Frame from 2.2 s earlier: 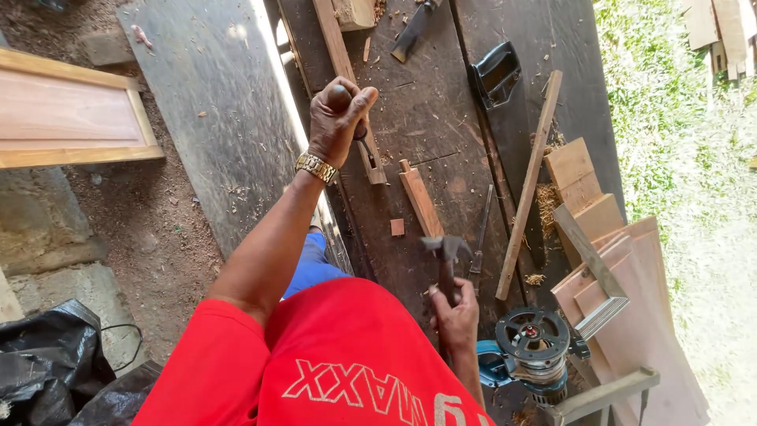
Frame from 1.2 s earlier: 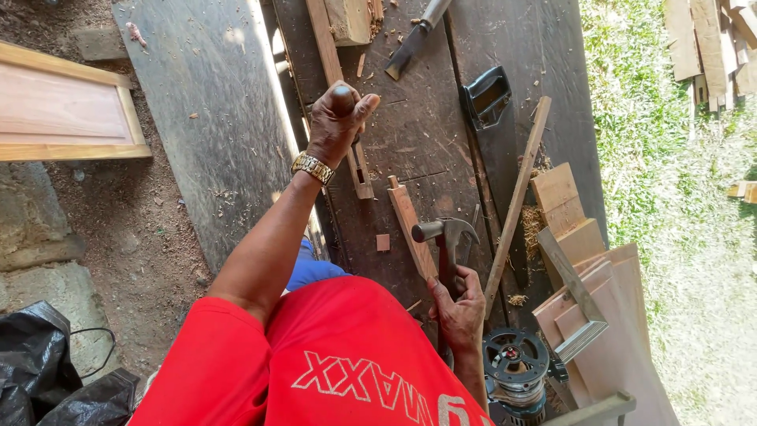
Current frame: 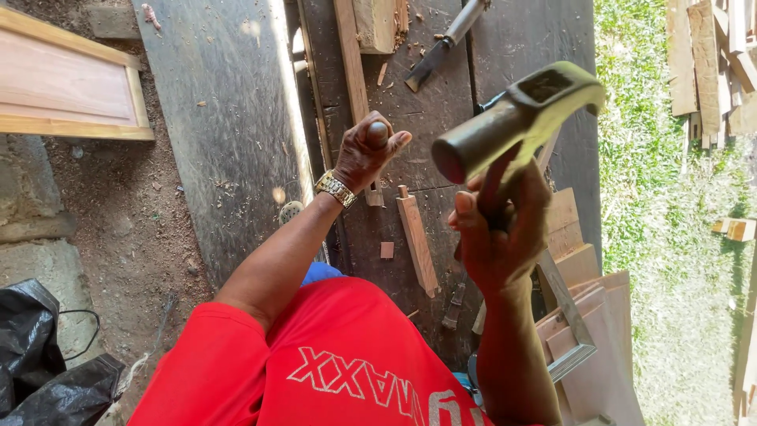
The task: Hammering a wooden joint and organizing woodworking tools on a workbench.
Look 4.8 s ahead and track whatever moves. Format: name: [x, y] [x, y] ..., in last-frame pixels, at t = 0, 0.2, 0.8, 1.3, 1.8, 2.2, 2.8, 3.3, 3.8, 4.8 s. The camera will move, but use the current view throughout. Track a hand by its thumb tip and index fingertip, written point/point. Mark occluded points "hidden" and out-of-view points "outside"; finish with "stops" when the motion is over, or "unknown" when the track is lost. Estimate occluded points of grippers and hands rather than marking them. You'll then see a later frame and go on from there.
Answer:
left hand: [409, 138]/[389, 139] [417, 157]/[412, 145] [412, 153]/[396, 142] [413, 148]/[395, 149] [408, 160]/[396, 153] [418, 218]/[405, 216] [399, 101]/[385, 113] [395, 99]/[382, 110] [424, 120]/[410, 128] [422, 140]/[401, 144]
right hand: [470, 197]/[512, 157] [423, 209]/[437, 161] [445, 196]/[477, 182] [431, 201]/[458, 167] [434, 203]/[475, 168] [434, 214]/[461, 169] [450, 223]/[483, 189] [442, 226]/[473, 191] [439, 217]/[476, 170] [540, 178]/[631, 146]

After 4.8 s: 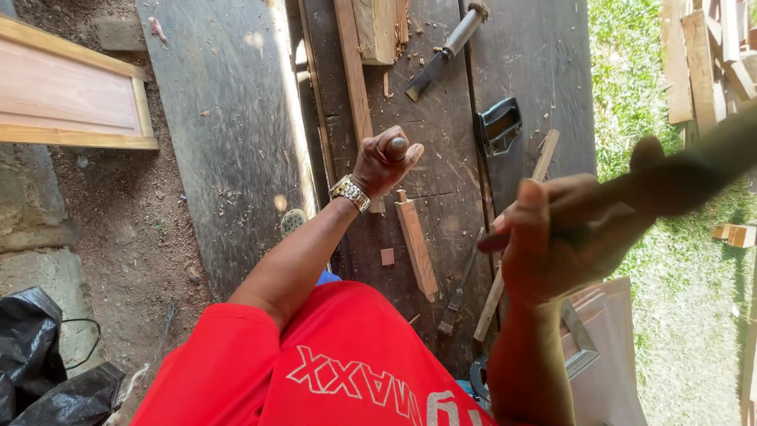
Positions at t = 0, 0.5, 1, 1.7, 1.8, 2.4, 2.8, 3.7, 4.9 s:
left hand: [421, 147]/[400, 151] [421, 148]/[401, 149] [412, 157]/[401, 165] [412, 147]/[396, 157] [418, 111]/[400, 125] [396, 103]/[385, 111] [393, 101]/[382, 110] [417, 127]/[401, 134] [412, 140]/[394, 145]
right hand: [538, 187]/[625, 157] [457, 198]/[495, 150] [426, 204]/[450, 153] [436, 219]/[466, 180] [437, 219]/[468, 182] [446, 225]/[478, 190] [442, 227]/[473, 191] [435, 223]/[466, 184] [497, 187]/[528, 184]

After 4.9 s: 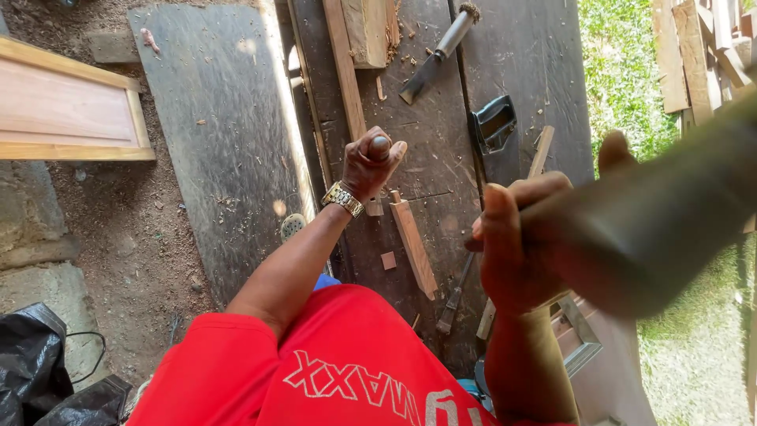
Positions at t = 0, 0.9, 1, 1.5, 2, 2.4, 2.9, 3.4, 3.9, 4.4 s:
left hand: [404, 145]/[386, 149] [406, 154]/[402, 159] [402, 156]/[399, 155] [403, 171]/[401, 175] [380, 87]/[371, 98] [391, 103]/[377, 115] [389, 104]/[375, 116] [419, 136]/[407, 130] [413, 151]/[408, 140] [418, 146]/[401, 150]
right hand: [484, 190]/[514, 187] [422, 220]/[428, 168] [417, 216]/[430, 161] [414, 218]/[431, 163] [440, 218]/[474, 176] [446, 220]/[479, 180] [436, 224]/[469, 181] [454, 197]/[498, 148] [431, 205]/[443, 155] [442, 198]/[462, 178]

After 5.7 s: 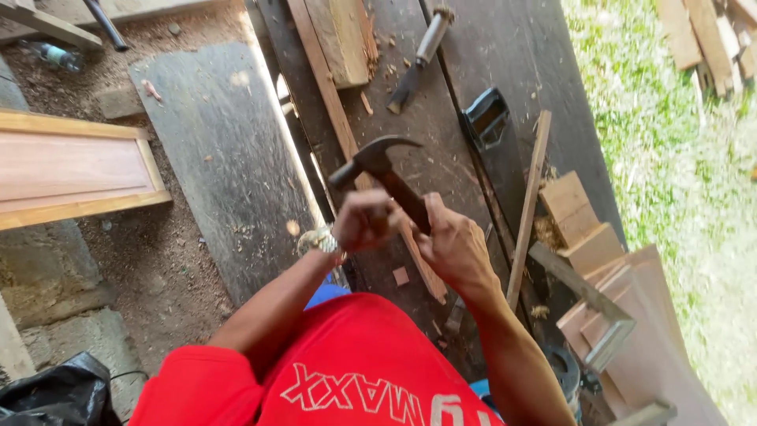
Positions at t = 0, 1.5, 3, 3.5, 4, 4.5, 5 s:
left hand: [398, 216]/[388, 224] [325, 110]/[321, 124] [389, 136]/[378, 148] [382, 154]/[368, 164] [380, 157]/[364, 166] [387, 171]/[379, 168] [389, 165]/[373, 172]
right hand: [417, 227]/[428, 207] [437, 225]/[453, 217] [422, 226]/[442, 214] [485, 166]/[515, 161] [409, 202]/[432, 190] [420, 226]/[426, 211] [426, 212]/[438, 197]

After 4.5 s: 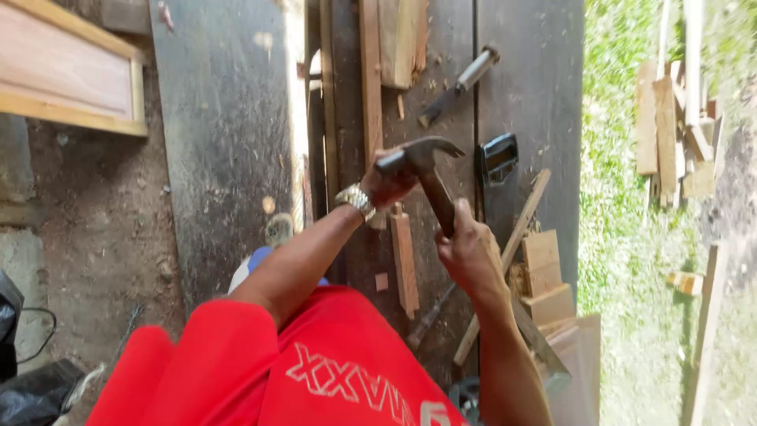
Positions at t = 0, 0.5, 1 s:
right hand: [449, 232]/[459, 220] [464, 222]/[481, 211] [439, 220]/[457, 210]

